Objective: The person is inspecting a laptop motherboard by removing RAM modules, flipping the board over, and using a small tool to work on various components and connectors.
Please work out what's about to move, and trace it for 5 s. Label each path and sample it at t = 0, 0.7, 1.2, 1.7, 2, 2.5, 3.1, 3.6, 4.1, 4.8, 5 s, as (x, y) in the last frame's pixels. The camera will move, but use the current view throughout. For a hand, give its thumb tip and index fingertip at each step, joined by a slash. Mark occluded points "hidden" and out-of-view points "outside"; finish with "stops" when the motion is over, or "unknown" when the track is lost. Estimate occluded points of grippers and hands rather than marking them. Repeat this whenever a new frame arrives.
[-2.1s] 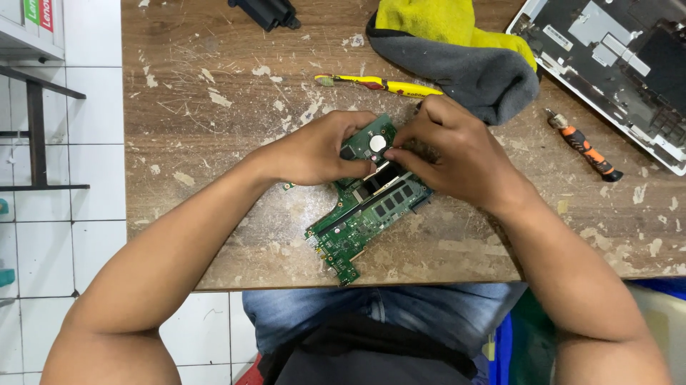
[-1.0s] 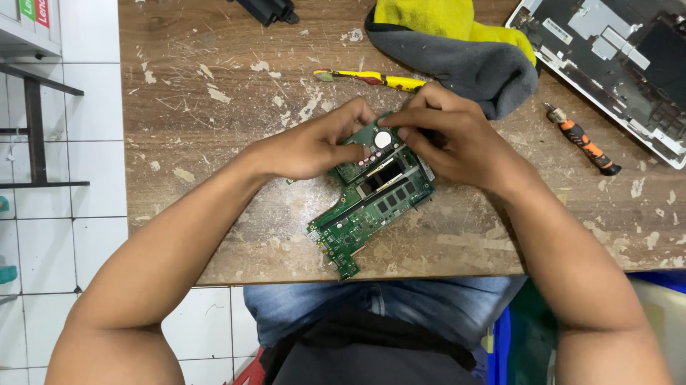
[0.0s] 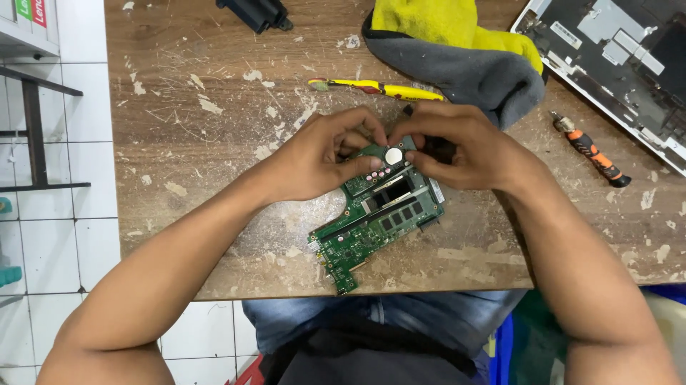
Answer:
green laptop motherboard: (378, 209) (375, 204) (379, 202) (409, 149) (416, 150) (423, 146) (426, 146) (427, 147) (423, 148) (414, 138) (408, 139)
small black hand tool: (436, 147) (431, 134) (430, 131) hidden hidden hidden hidden hidden hidden (481, 73) (488, 67)
left hand: (383, 169)/(387, 149) (380, 165)/(379, 154) (373, 159)/(383, 139) (373, 137)/(371, 80) (372, 142)/(380, 82) (367, 147)/(365, 160) (370, 145)/(347, 168) (371, 147)/(376, 151) (379, 157)/(389, 129) (368, 135)/(374, 126) (367, 130)/(368, 128)
right hand: (406, 152)/(387, 138) (407, 149)/(394, 128) (403, 151)/(394, 118) (428, 115)/(427, 87) (438, 116)/(440, 87) (438, 113)/(447, 76) (437, 115)/(447, 81) (437, 117)/(448, 84) (431, 118)/(437, 91) (458, 91)/(480, 55) (476, 73)/(498, 41)

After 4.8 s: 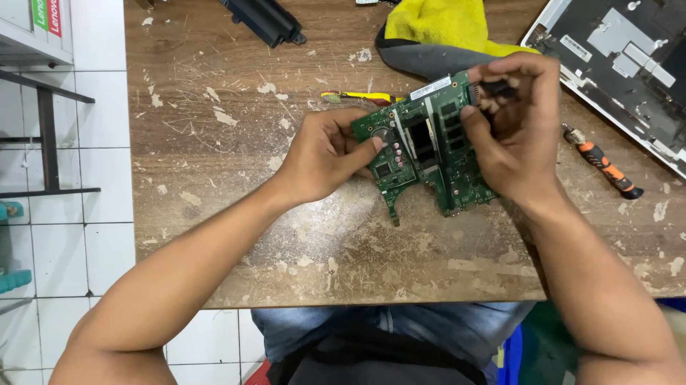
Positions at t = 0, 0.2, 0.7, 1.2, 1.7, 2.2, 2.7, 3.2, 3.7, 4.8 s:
small black hand tool: (496, 87) (503, 81) (468, 134) hidden hidden hidden hidden hidden hidden hidden
left hand: (383, 146)/(388, 137) (381, 141)/(382, 139) (383, 139)/(393, 118) (387, 144)/(388, 145) (391, 154)/(399, 141) (392, 155)/(402, 139) (390, 147)/(400, 130) (387, 142)/(399, 128) (385, 137)/(397, 120) (385, 134)/(395, 118)
right hand: (472, 104)/(496, 70) (490, 87)/(514, 57) (456, 132)/(479, 132) (412, 167)/(432, 170) (418, 155)/(429, 161) (418, 156)/(437, 165) (403, 191)/(412, 188) (401, 194)/(416, 190) (408, 188)/(422, 183) (415, 176)/(426, 182)

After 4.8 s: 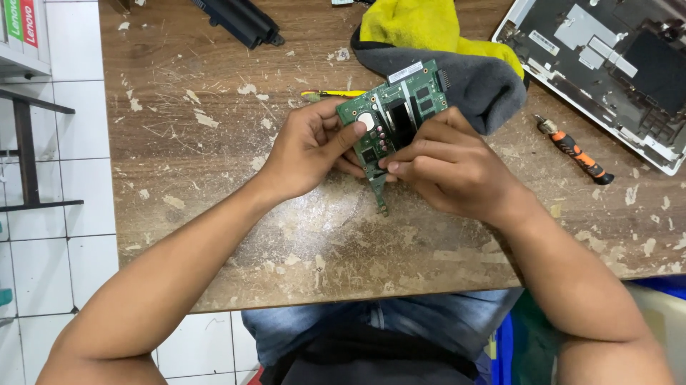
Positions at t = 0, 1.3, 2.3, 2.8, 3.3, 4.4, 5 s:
right hand: (394, 169)/(405, 175) (379, 173)/(389, 175) (382, 167)/(390, 170) (378, 164)/(385, 166) (384, 161)/(392, 162) (386, 159)/(386, 152) (386, 155)/(383, 157)

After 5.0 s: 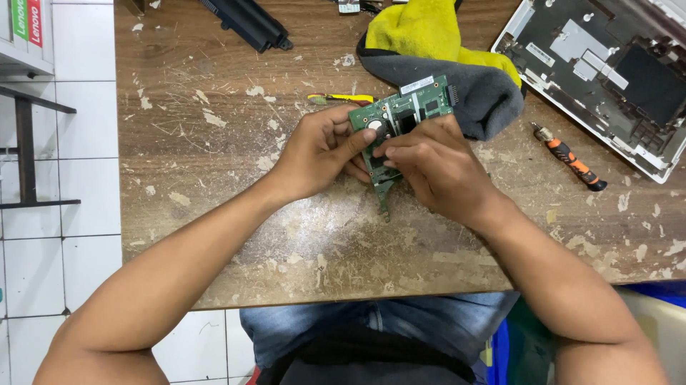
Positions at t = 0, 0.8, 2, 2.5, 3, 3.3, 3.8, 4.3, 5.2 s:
right hand: (390, 158)/(387, 159) (387, 159)/(387, 158) (386, 162)/(381, 159) (387, 160)/(385, 151) (398, 153)/(400, 147) (394, 156)/(395, 149) (385, 162)/(384, 158) (387, 163)/(385, 157) (385, 180)/(388, 187)

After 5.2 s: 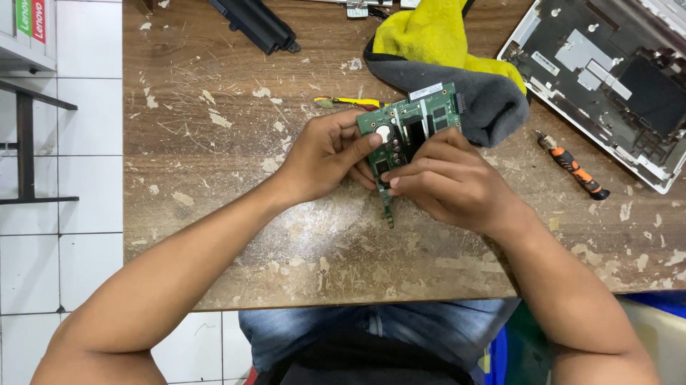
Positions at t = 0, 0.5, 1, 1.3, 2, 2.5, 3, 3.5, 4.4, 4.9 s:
right hand: (391, 184)/(393, 191) (389, 179)/(395, 190) (396, 172)/(401, 182) (397, 167)/(402, 180) (397, 164)/(400, 175) (397, 167)/(404, 180) (395, 169)/(401, 182) (392, 169)/(397, 172) (396, 160)/(397, 160) (390, 169)/(393, 171)

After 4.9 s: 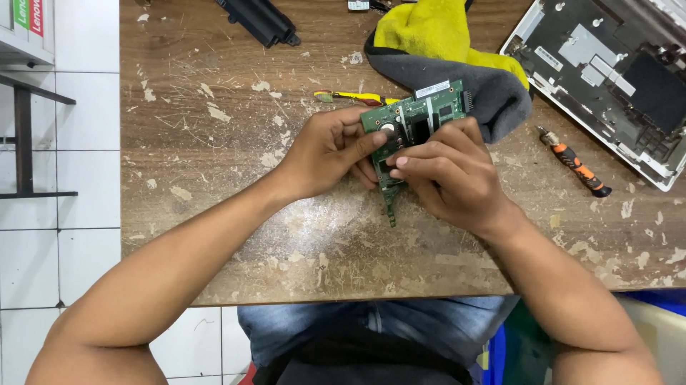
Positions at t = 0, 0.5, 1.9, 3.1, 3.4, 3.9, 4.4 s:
green laptop motherboard: (422, 140) (422, 138) (422, 138) (420, 137) (421, 138) (428, 125) (417, 98)
left hand: (384, 138)/(395, 116) (384, 139)/(396, 115) (383, 138)/(395, 120) (381, 137)/(393, 116) (380, 136)/(392, 118) (374, 135)/(388, 125) (366, 156)/(366, 126)
right hand: (391, 164)/(394, 166) (389, 165)/(389, 169) (398, 164)/(399, 167) (392, 163)/(395, 167) (393, 165)/(392, 169) (446, 144)/(448, 140) (452, 145)/(473, 135)

